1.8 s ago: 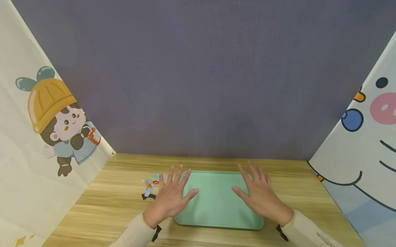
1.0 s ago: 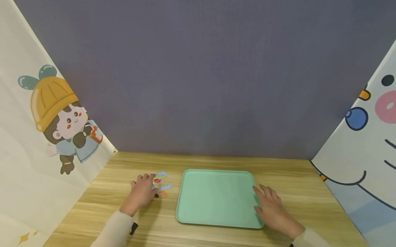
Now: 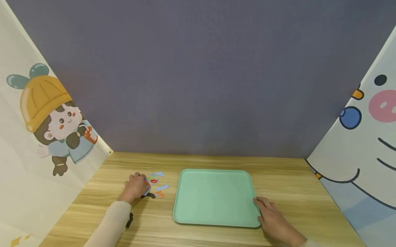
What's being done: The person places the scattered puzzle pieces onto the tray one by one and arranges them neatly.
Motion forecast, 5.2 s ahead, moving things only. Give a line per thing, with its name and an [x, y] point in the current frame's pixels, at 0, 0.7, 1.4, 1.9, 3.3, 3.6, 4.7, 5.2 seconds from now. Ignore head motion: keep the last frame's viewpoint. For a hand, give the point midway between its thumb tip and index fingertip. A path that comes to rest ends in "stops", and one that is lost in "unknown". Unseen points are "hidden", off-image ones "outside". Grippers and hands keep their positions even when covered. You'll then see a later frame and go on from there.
small orange puzzle piece: [147, 182] [147, 182] [172, 181] [189, 183] stops
left hand: [148, 184] [147, 187] [174, 182] [191, 185] [184, 181] [177, 181] [149, 187] [148, 188]

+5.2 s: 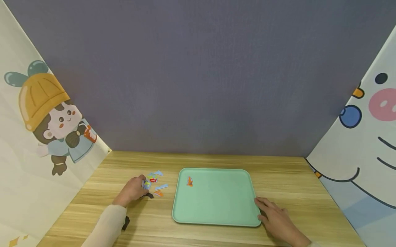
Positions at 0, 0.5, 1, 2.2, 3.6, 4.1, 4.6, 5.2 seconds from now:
rounded light blue puzzle piece: [147, 188] [146, 189] [147, 186] [185, 194] [185, 198] stops
left hand: [146, 187] [144, 191] [147, 189] [186, 199] [166, 194] [159, 189] [152, 185] [148, 182]

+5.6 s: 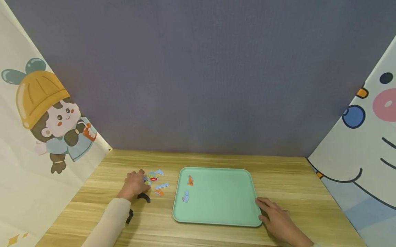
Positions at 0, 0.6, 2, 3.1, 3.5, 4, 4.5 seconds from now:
blue and yellow puzzle piece: [146, 180] [158, 178] [199, 183] stops
left hand: [146, 182] [159, 178] [200, 187] [169, 181] [159, 188] [152, 191] [158, 196]

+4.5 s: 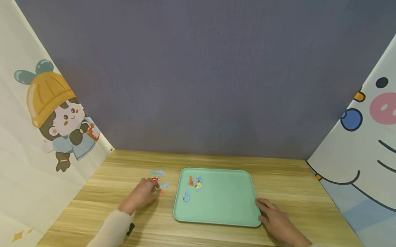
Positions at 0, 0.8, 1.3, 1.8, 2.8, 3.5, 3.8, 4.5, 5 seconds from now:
orange puzzle piece with blue edge: [161, 192] [162, 192] [164, 193] [168, 190] [197, 196] stops
left hand: [159, 195] [162, 195] [163, 197] [167, 193] [195, 201] [200, 202] [196, 197] [172, 187] [165, 184]

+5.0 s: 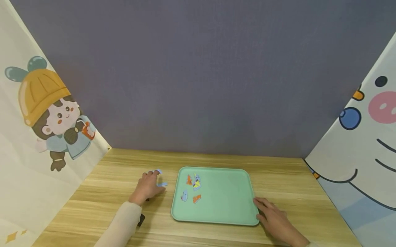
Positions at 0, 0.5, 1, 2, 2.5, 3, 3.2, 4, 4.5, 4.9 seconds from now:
light blue strip puzzle piece: [163, 185] [163, 184] [164, 182] [195, 173] [208, 176] [208, 178] stops
left hand: [163, 183] [162, 185] [163, 187] [195, 176] [205, 179] [208, 180] [209, 178] [202, 175] [190, 175] [174, 173]
right hand: [257, 210] [257, 211] [257, 211] [256, 202] stops

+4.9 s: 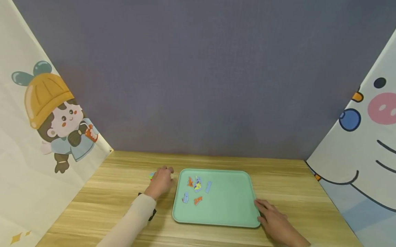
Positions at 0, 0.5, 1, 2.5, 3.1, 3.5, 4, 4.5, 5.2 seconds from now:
red, green and blue puzzle piece: [152, 176] [158, 175] [163, 174] hidden [161, 176] [162, 172] [166, 171] [167, 171] [172, 169]
left hand: [175, 178] [163, 176] [162, 175] [157, 176] [159, 176] [161, 175] [162, 177] [164, 175] [173, 171]

